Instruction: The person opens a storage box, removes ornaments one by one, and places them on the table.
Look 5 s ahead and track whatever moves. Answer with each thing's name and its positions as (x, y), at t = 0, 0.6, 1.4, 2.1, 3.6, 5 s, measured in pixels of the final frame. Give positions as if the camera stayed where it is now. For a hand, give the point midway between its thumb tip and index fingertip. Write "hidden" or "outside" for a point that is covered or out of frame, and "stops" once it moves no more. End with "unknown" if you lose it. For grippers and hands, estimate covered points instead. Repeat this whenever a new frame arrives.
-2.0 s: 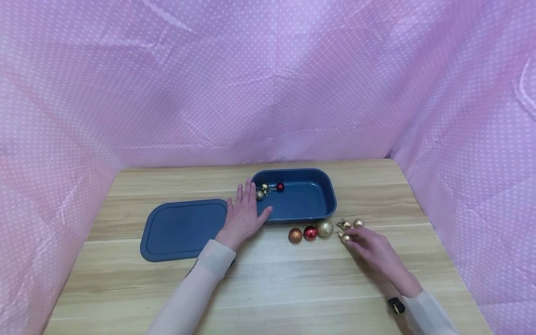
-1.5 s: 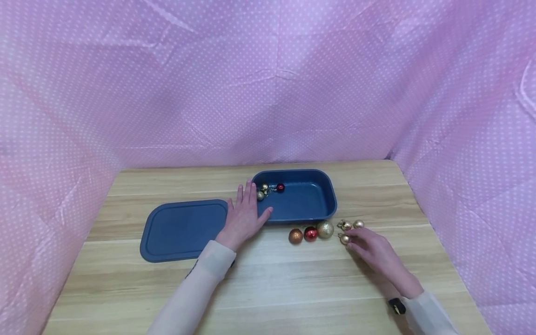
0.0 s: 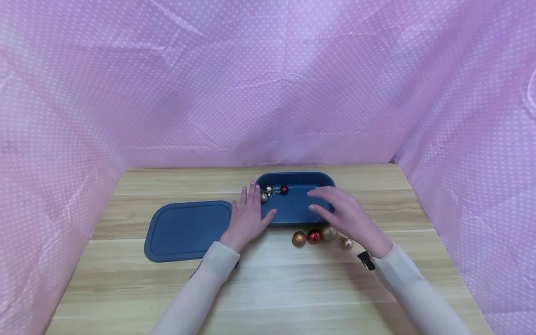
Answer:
small red ornament: (284, 190) (284, 190) (284, 190) (284, 189) (290, 195) (307, 188)
right hand: (308, 204) (288, 189) (281, 189) (281, 191) (284, 199) (305, 188)

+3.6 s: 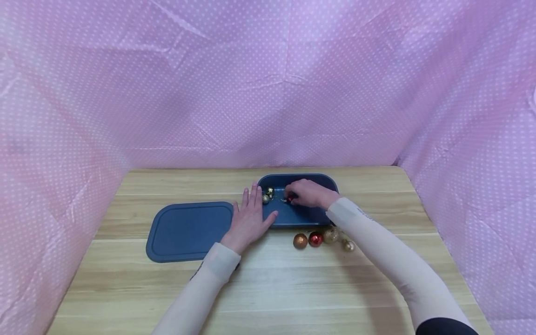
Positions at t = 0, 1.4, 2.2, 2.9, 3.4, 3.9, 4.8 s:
small red ornament: (291, 196) (309, 190) (316, 196) (326, 205) (335, 216) (338, 227) (339, 244)
right hand: (286, 201) (307, 190) (314, 198) (326, 208) (335, 218) (338, 231) (338, 247)

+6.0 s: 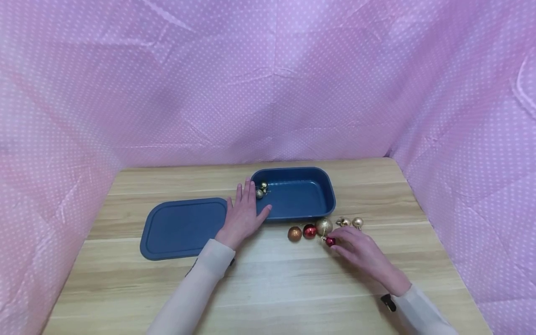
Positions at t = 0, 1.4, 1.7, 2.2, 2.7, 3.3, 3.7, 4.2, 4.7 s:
right hand: (331, 246) (330, 250) (330, 250) (330, 248) (332, 225) (305, 201) (285, 196) (274, 189) (267, 187)

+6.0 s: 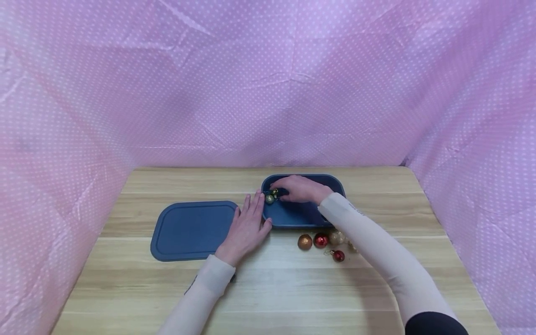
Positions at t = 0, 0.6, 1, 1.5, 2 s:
small shiny gold ornament: (276, 192) (279, 195) (281, 195) (282, 194) (286, 189)
right hand: (273, 195) (276, 197) (276, 198) (279, 195) (284, 189)

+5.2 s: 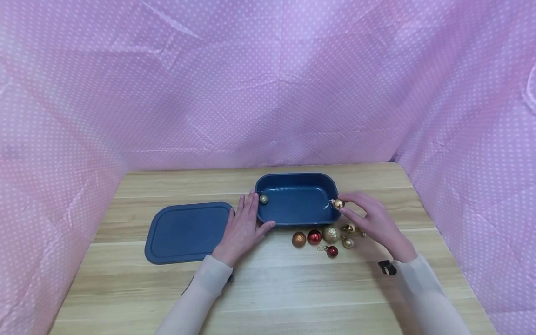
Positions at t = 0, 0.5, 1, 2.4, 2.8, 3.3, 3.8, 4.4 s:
small shiny gold ornament: (338, 204) (347, 210) (355, 217) (363, 233) (363, 235) (362, 239) stops
right hand: (340, 208) (350, 215) (358, 221) (365, 237) (365, 239) (364, 243) stops

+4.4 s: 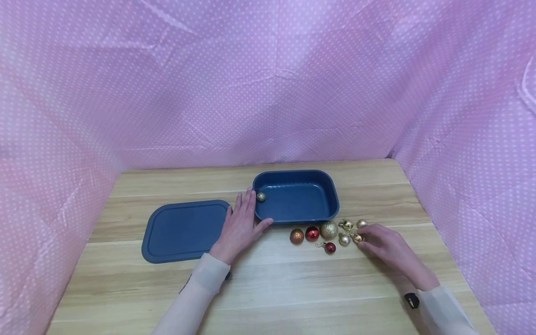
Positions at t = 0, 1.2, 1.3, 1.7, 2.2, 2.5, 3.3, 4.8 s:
right hand: (360, 242) (343, 219) (337, 217) (308, 205) (283, 200) (273, 197) (262, 196) (263, 201)

